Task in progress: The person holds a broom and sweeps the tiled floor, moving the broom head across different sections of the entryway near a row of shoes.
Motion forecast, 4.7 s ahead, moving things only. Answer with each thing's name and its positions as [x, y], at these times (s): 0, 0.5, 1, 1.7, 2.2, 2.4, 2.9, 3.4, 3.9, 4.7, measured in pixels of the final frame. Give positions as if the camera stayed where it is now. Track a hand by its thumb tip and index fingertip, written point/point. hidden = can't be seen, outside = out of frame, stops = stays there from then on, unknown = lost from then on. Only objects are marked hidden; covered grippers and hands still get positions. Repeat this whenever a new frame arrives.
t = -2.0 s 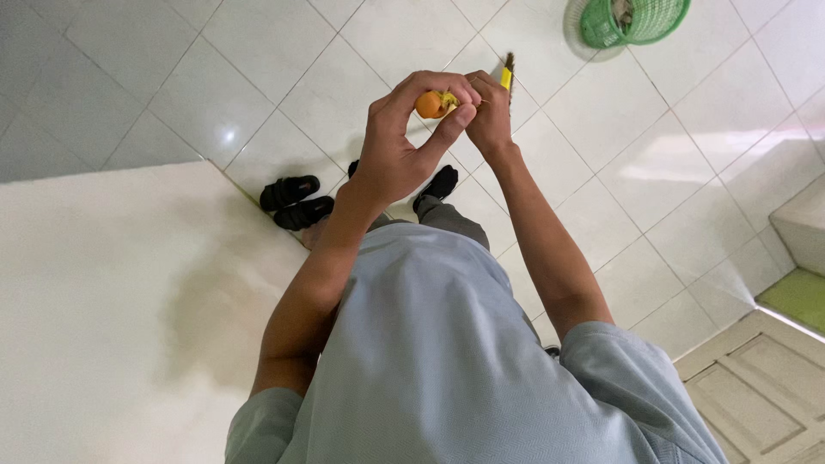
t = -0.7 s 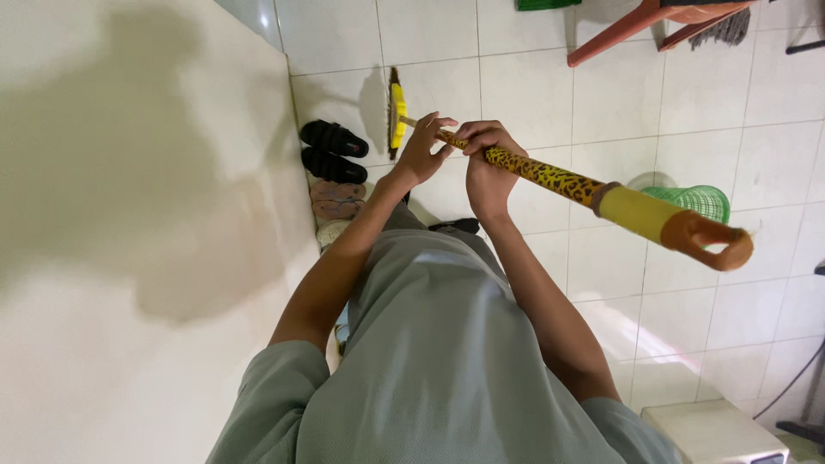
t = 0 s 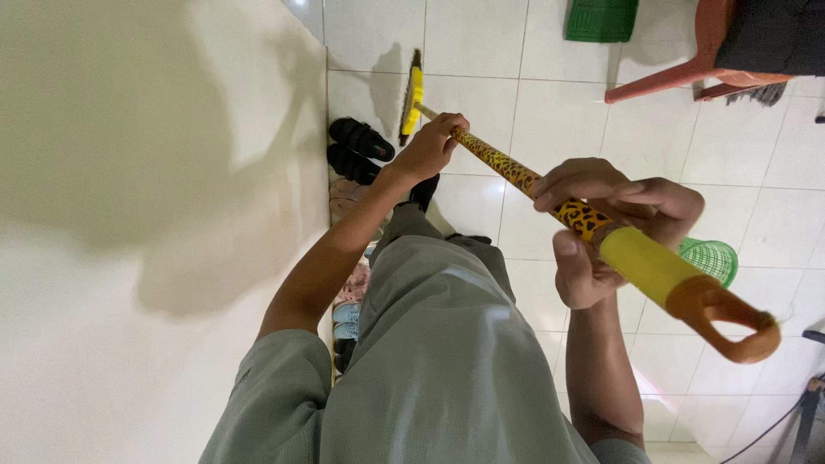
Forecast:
yellow broom with leopard-print handle: [474, 144] [422, 94] [418, 90] [428, 107] [418, 104] [413, 114] [423, 129] [444, 136] [485, 135] [486, 132]
left hand: [460, 137]/[465, 132] [403, 91]/[406, 80] [413, 97]/[396, 72] [436, 106]/[415, 86] [414, 108]/[403, 80] [407, 115]/[395, 90] [419, 131]/[407, 108] [445, 139]/[437, 111] [479, 140]/[477, 121] [478, 137]/[457, 106]
right hand: [554, 216]/[626, 193] [534, 129]/[526, 160] [496, 121]/[491, 148] [461, 131]/[471, 160] [504, 135]/[516, 167] [497, 135]/[502, 167] [480, 153]/[492, 187] [488, 169]/[501, 202] [570, 167]/[569, 209] [570, 159]/[558, 192]

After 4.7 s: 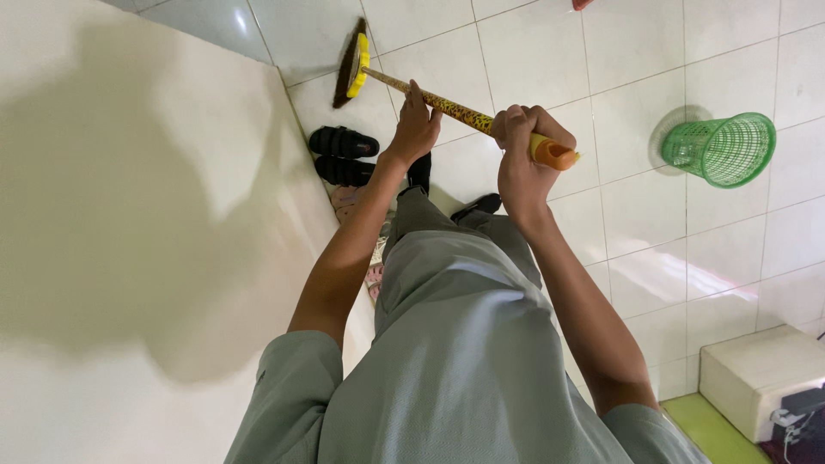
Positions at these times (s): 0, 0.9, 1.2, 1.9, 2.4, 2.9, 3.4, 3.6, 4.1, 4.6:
yellow broom with leopard-print handle: [438, 103] [523, 147] [551, 170] [537, 207] [564, 230] [598, 246] [626, 247] [626, 239] [561, 178] [494, 121]
left hand: [441, 107]/[410, 83] [504, 140]/[477, 113] [523, 154]/[500, 125] [506, 191]/[483, 169] [533, 206]/[505, 186] [563, 216]/[553, 192] [581, 213]/[570, 191] [573, 203]/[563, 181] [512, 156]/[504, 134] [462, 119]/[451, 95]
right hand: [519, 106]/[519, 146] [590, 169]/[605, 209] [642, 201]/[651, 242] [643, 228]/[648, 259] [654, 264]/[675, 290] [682, 297]/[702, 320] [744, 322]/[755, 352] [778, 316]/[780, 352] [752, 226]/[750, 268] [635, 125]/[629, 165]

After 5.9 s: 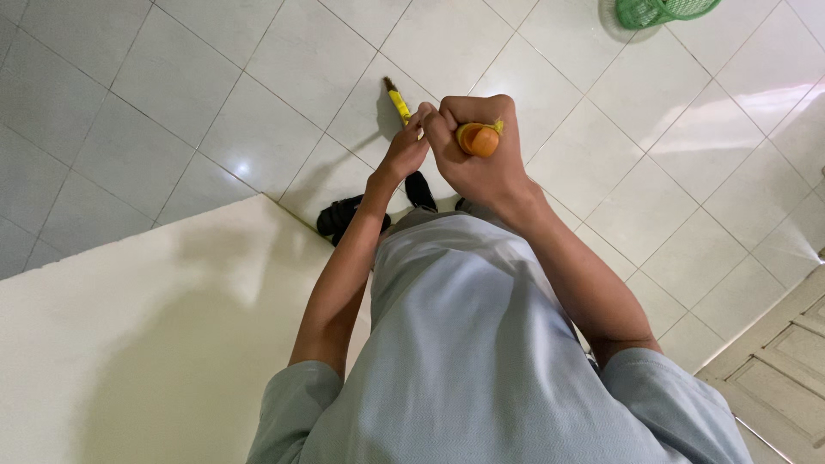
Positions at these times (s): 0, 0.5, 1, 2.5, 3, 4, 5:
yellow broom with leopard-print handle: [427, 126] [428, 125] [377, 138] [472, 126] [640, 159] outside [762, 361]
left hand: [437, 125]/[427, 105] [427, 136]/[420, 120] [382, 145]/[365, 130] [471, 142]/[453, 119] [545, 165]/[533, 137] [815, 316]/[817, 308] [824, 400]/outside
right hand: [427, 108]/[459, 151] [458, 86]/[486, 142] [427, 87]/[452, 125] [521, 112]/[546, 160] [704, 155]/[688, 214] outside [785, 361]/[764, 353]

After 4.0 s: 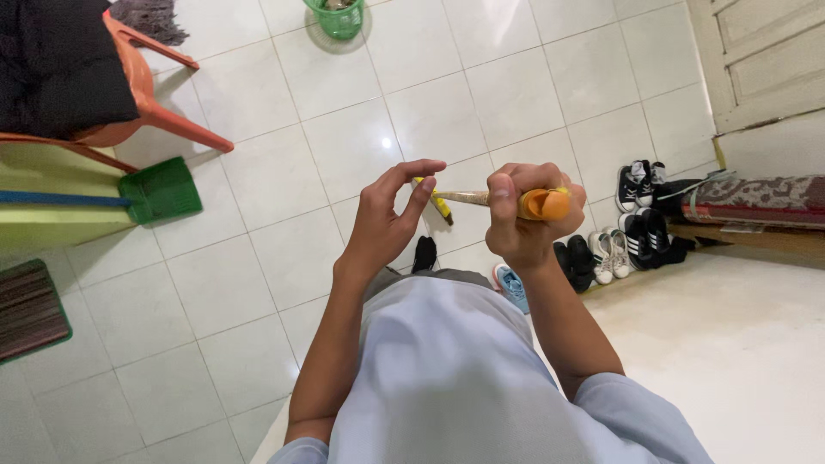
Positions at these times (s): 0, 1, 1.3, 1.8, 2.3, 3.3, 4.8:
yellow broom with leopard-print handle: [469, 197] [490, 212] [465, 216] [425, 227] [396, 239] [330, 240] [422, 213]
left hand: [433, 178]/[439, 166] [495, 220]/[508, 195] [475, 238]/[482, 201] [415, 234]/[428, 217] [384, 244]/[392, 238] [332, 255]/[314, 263] [427, 198]/[414, 227]
right hand: [502, 171]/[511, 193] [483, 205]/[499, 197] [459, 195]/[471, 200] [423, 224]/[429, 218] [402, 236]/[402, 230] [322, 234]/[336, 226] [415, 220]/[416, 209]

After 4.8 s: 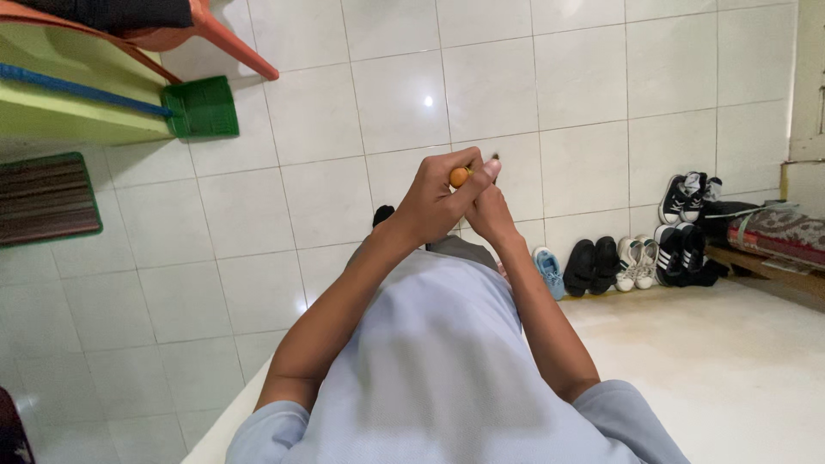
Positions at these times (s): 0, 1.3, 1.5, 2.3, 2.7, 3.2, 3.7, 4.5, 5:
yellow broom with leopard-print handle: [473, 180] [423, 163] [416, 162] [335, 175] [316, 184] [292, 208] [249, 219] [243, 218] [235, 192]
left hand: [493, 166]/[470, 194] [471, 146]/[423, 186] [477, 166]/[429, 201] [340, 197]/[318, 180] [344, 194]/[315, 184] [312, 209]/[303, 213] [279, 220]/[279, 218] [294, 219]/[275, 222] [279, 185]/[256, 191]
right hand: [459, 187]/[462, 175] [414, 161]/[416, 162] [417, 163]/[415, 160] [327, 176]/[326, 164] [293, 190]/[295, 180] [264, 212]/[266, 204] [195, 219]/[198, 212] [173, 195]/[196, 194] [169, 148]/[208, 156]

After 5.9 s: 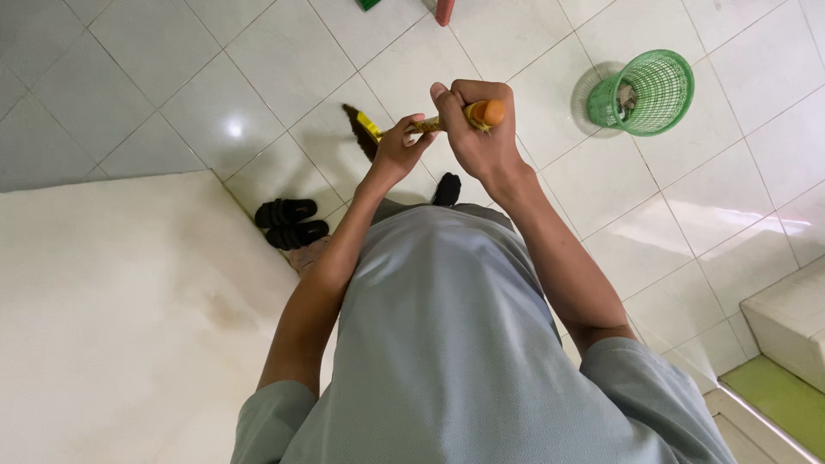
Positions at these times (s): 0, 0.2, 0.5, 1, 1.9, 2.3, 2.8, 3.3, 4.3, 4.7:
yellow broom with leopard-print handle: [423, 126] [441, 118] [464, 111] [462, 120] [522, 110] [578, 117] [561, 149] [569, 153] [575, 117] [571, 101]
left hand: [435, 134]/[423, 118] [451, 127]/[443, 111] [467, 121]/[447, 111] [464, 125]/[439, 113] [513, 119]/[501, 95] [549, 127]/[553, 108] [533, 162]/[516, 140] [526, 160]/[518, 141] [543, 125]/[545, 106] [553, 113]/[553, 91]
right hand: [437, 86]/[464, 130] [457, 81]/[488, 122] [498, 60]/[522, 110] [552, 43]/[550, 91] [580, 63]/[593, 118] [718, 68]/[690, 131] [762, 106]/[726, 153] [707, 135]/[693, 168] [707, 68]/[663, 131] [649, 83]/[628, 148]

